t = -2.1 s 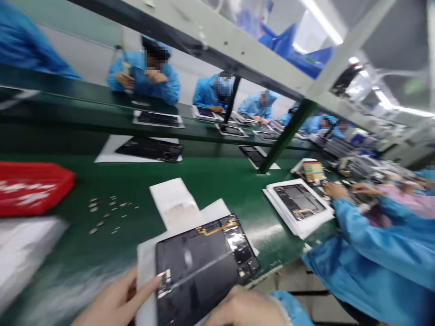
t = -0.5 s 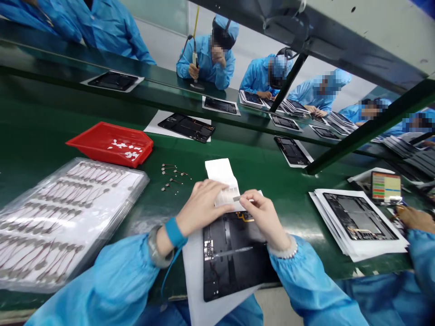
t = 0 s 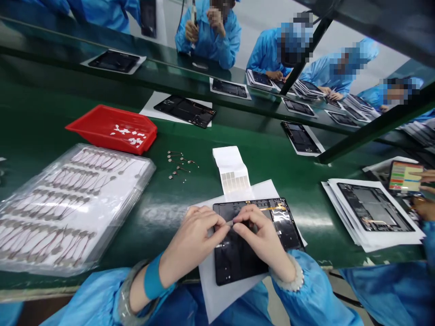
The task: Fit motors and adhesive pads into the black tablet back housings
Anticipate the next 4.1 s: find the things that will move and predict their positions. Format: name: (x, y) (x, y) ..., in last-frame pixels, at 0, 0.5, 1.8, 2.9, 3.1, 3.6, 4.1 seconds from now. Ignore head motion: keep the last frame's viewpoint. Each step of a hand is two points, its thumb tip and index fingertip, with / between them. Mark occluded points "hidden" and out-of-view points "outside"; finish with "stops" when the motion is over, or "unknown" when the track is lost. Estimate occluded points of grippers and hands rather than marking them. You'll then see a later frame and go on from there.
small grey adhesive pad: (230, 223) (223, 233) (221, 240) stops
left hand: (228, 224)/(221, 237) (221, 235)/(221, 241) (210, 260)/(217, 257) (209, 261)/(216, 258) (209, 261)/(216, 257) (208, 265)/(219, 259) (208, 266)/(219, 259)
right hand: (236, 222)/(235, 222) (227, 230)/(227, 234) (227, 234)/(227, 245) stops

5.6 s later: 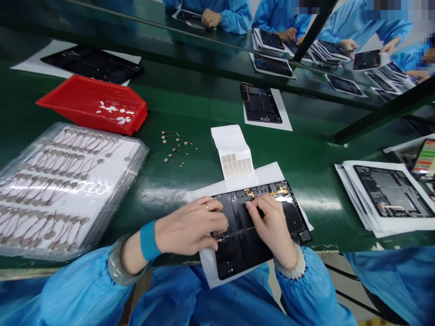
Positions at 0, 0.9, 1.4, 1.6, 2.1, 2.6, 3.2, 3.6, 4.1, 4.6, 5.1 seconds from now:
black tablet back housing on white sheet: (260, 103) (260, 103) (245, 98) (251, 111) (281, 175) (242, 222) stops
small grey adhesive pad: hidden hidden hidden hidden hidden hidden hidden hidden (237, 198) (214, 231) (212, 230)
left hand: (219, 243)/(216, 239) (218, 219)/(215, 220) (211, 208)/(213, 207) (209, 206)/(212, 207) (242, 257)/(249, 206) (200, 192)/(193, 175) (233, 159)/(228, 152) (233, 158)/(227, 155) (208, 195)/(216, 192) (200, 254)/(207, 248) (199, 250)/(206, 244)
right hand: (249, 203)/(250, 213) (283, 177)/(282, 184) (266, 107)/(270, 107) unknown

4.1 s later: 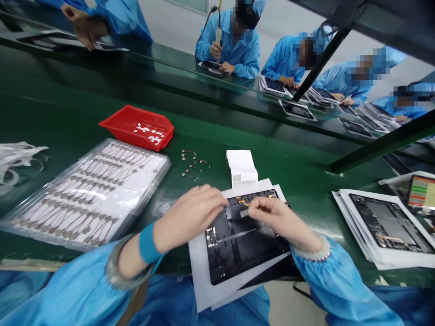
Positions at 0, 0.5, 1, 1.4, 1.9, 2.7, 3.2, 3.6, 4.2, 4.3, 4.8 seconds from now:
small grey adhesive pad: (244, 213) (223, 244) (221, 243) stops
left hand: (220, 208)/(226, 206) (209, 263)/(213, 260) (207, 261)/(212, 256) (207, 260)/(212, 254) (207, 260)/(212, 254) (203, 262)/(216, 257) (211, 259)/(216, 258) (214, 263)/(214, 255) (212, 254)/(211, 242) (211, 250)/(210, 243) (210, 251)/(212, 251)
right hand: (246, 208)/(249, 216) (225, 233)/(225, 246) (223, 236)/(223, 244) (222, 234)/(222, 244) (221, 235)/(222, 245) (221, 235)/(223, 245) (239, 222)/(238, 227) stops

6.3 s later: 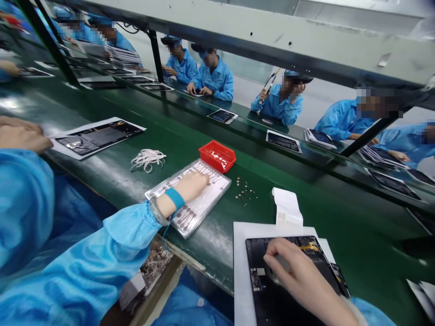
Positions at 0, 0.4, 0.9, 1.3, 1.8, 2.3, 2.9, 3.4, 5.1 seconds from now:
black tablet back housing on white sheet: (292, 285) (292, 285) (292, 285) (292, 285) (292, 285) (292, 285) (292, 285) (292, 285) (313, 299)
coin motor with thin wires: hidden (201, 172) (200, 178) (212, 194) (230, 199) (271, 241) (314, 313) (335, 312) hidden
left hand: (211, 186)/(207, 183) (198, 173)/(204, 173) (194, 183)/(202, 180) (206, 199)/(215, 192) (225, 195)/(222, 199) (218, 203)/(224, 202) (307, 311)/(304, 300) (273, 289)/(275, 283) unknown
right hand: (268, 254)/(271, 264) (230, 216)/(234, 223) (201, 184)/(198, 192) (208, 190)/(210, 197) (230, 201)/(230, 207) (273, 241)/(270, 246) (320, 301)/(318, 313) (335, 305)/(335, 315) (370, 281)/(344, 269)

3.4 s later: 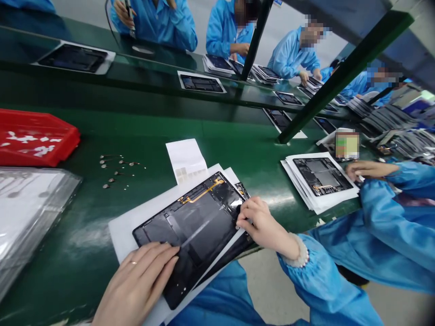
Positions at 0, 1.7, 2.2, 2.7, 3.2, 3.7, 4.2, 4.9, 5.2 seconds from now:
black tablet back housing on white sheet: (192, 234) (204, 247) (190, 106) (155, 106) (107, 107) stops
coin motor with thin wires: hidden hidden hidden outside outside outside (6, 261) (104, 202) (119, 197)
right hand: (237, 221)/(238, 227) (249, 191)/(237, 190) (217, 103)/(213, 114) unknown

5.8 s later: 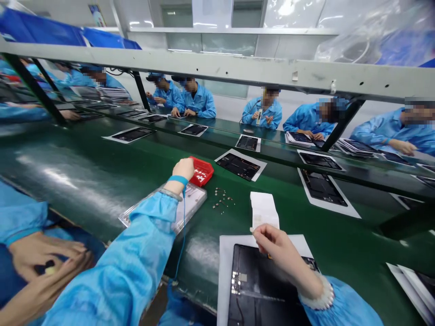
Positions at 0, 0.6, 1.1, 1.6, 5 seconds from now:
coin motor with thin wires: (252, 230) (269, 282) (324, 324) outside hidden
left hand: (203, 161)/(199, 158) (268, 282)/(266, 287) (278, 320)/(279, 308) (268, 314)/(272, 311) unknown
right hand: (253, 231)/(258, 241) (271, 279)/(273, 289) (325, 324)/outside outside unknown

